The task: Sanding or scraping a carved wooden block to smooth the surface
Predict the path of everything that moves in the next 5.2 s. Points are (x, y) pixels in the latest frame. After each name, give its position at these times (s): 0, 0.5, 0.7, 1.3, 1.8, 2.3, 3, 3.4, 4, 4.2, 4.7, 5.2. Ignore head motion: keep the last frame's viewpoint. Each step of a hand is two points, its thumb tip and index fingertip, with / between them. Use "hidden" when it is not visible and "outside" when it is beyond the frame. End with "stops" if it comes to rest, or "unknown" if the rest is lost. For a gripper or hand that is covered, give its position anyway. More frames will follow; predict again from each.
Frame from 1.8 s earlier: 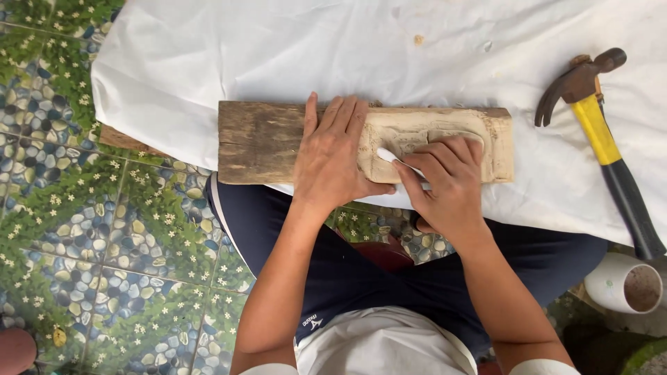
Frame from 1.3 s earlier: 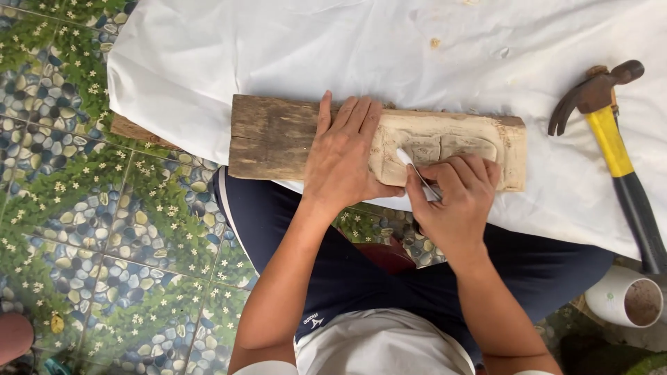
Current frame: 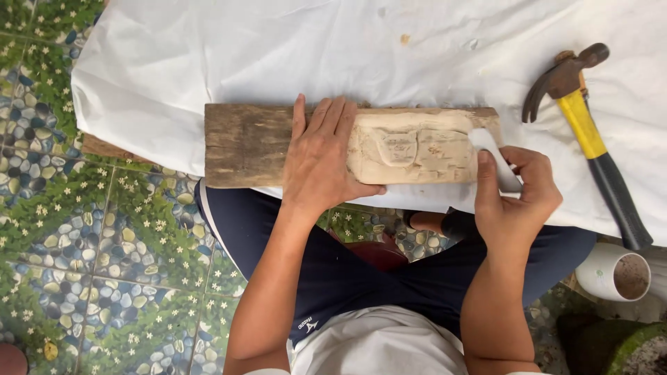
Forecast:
folded white-grey sandpaper: (496, 159) (486, 142) (477, 131) (460, 128) (451, 128) (426, 130) (476, 145) (478, 150) (488, 156) (478, 150) (487, 158) (477, 154)
left hand: (385, 194)/(354, 105) (387, 194)/(357, 101) (386, 193)/(357, 102) (387, 193)/(357, 102) (385, 196)/(351, 102) (388, 194)/(356, 101) (385, 200)/(355, 110) (391, 201)/(355, 107) (425, 200)/(382, 110) stops
right hand: (489, 153)/(499, 157) (482, 140)/(487, 134) (474, 130)/(475, 125) (460, 127)/(458, 121) (447, 128)/(447, 124) (420, 133)/(412, 132) (475, 149)/(474, 145) (481, 154)/(485, 164) (488, 163)/(492, 176) (481, 153)/(475, 138) (484, 162)/(480, 153) (475, 159)/(482, 152)

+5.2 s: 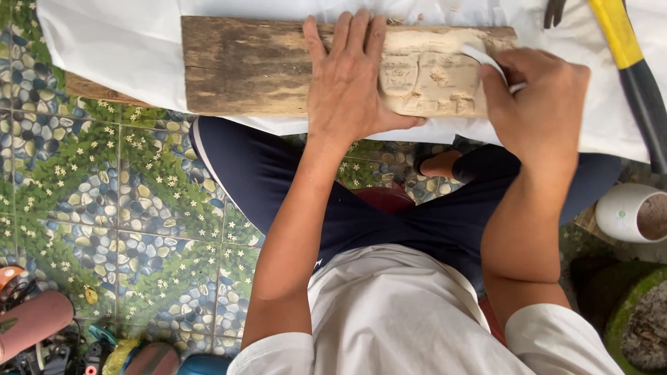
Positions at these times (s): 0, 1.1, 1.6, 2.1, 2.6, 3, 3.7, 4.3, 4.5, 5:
folded white-grey sandpaper: (486, 59) (491, 57) (489, 56) (490, 54) (490, 54) (488, 61) (496, 57) (487, 48) (474, 44) (468, 41)
right hand: (483, 66)/(492, 56) (494, 65)/(513, 96) (491, 61)/(508, 99) (489, 60)/(507, 88) (488, 60)/(501, 93) (488, 70)/(496, 89) (495, 59)/(489, 50) (486, 51)/(483, 36) (473, 44)/(462, 37) (460, 41)/(455, 37)

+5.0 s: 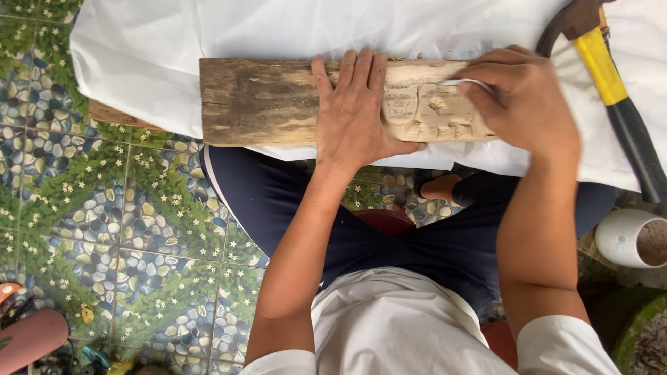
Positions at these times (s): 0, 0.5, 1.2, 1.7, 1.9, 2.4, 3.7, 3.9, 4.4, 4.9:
folded white-grey sandpaper: (464, 81) (460, 80) (446, 74) (436, 79) (429, 78) (436, 79) (441, 79) (433, 81) (440, 80) (447, 70)
right hand: (456, 81)/(451, 78) (447, 81)/(438, 77) (438, 76)/(431, 74) (429, 85)/(424, 80) (424, 80)/(419, 77) (430, 76)/(424, 76) (430, 83)/(427, 78) (428, 82)/(421, 79) (441, 80)/(433, 78) (450, 69)/(438, 67)

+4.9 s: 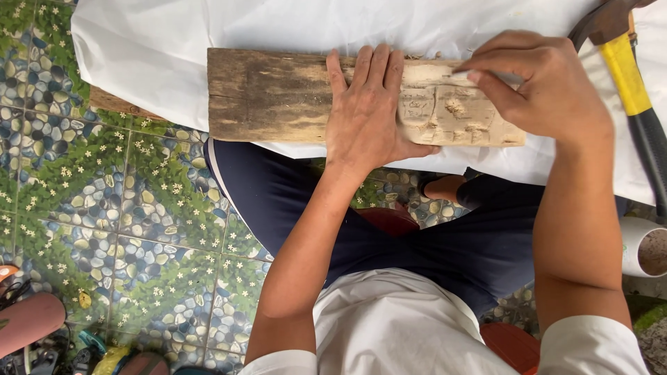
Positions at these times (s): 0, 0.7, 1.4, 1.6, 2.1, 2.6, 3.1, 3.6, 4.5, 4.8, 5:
folded white-grey sandpaper: (469, 72) (497, 113) (520, 118) (523, 109) (515, 103) (490, 94) (483, 94) (478, 94) (487, 109) (489, 98) (483, 91)
left hand: (442, 154)/(397, 49) (442, 155)/(396, 49) (441, 154)/(395, 50) (440, 154)/(395, 50) (440, 156)/(396, 52) (441, 155)/(397, 50) (442, 155)/(398, 52) (441, 157)/(399, 52) (428, 156)/(401, 54) (431, 156)/(401, 54) (434, 153)/(402, 52)
right hand: (472, 72)/(459, 69) (483, 112)/(475, 104) (508, 107)/(506, 98) (517, 102)/(517, 94) (504, 97)/(501, 83) (492, 96)/(485, 87) (492, 98)/(488, 86) (487, 98)/(483, 88) (487, 116)/(484, 107) (496, 103)/(492, 95) (492, 99)/(487, 91)

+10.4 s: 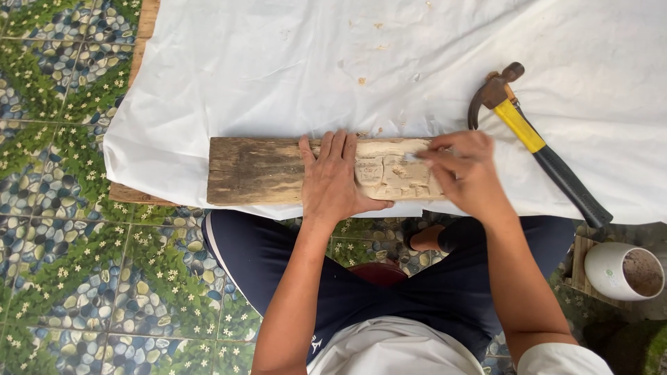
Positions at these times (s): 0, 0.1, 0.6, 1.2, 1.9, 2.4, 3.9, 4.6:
folded white-grey sandpaper: (416, 158) (420, 167) (416, 163) (421, 156) (413, 189) (395, 165) (387, 150) (364, 165)
right hand: (425, 164)/(421, 160) (423, 173)/(420, 169) (427, 170)/(422, 166) (434, 162)/(431, 156) (416, 195)/(409, 187) (405, 171)/(398, 166) (399, 157)/(388, 148) (380, 168)/(369, 166)

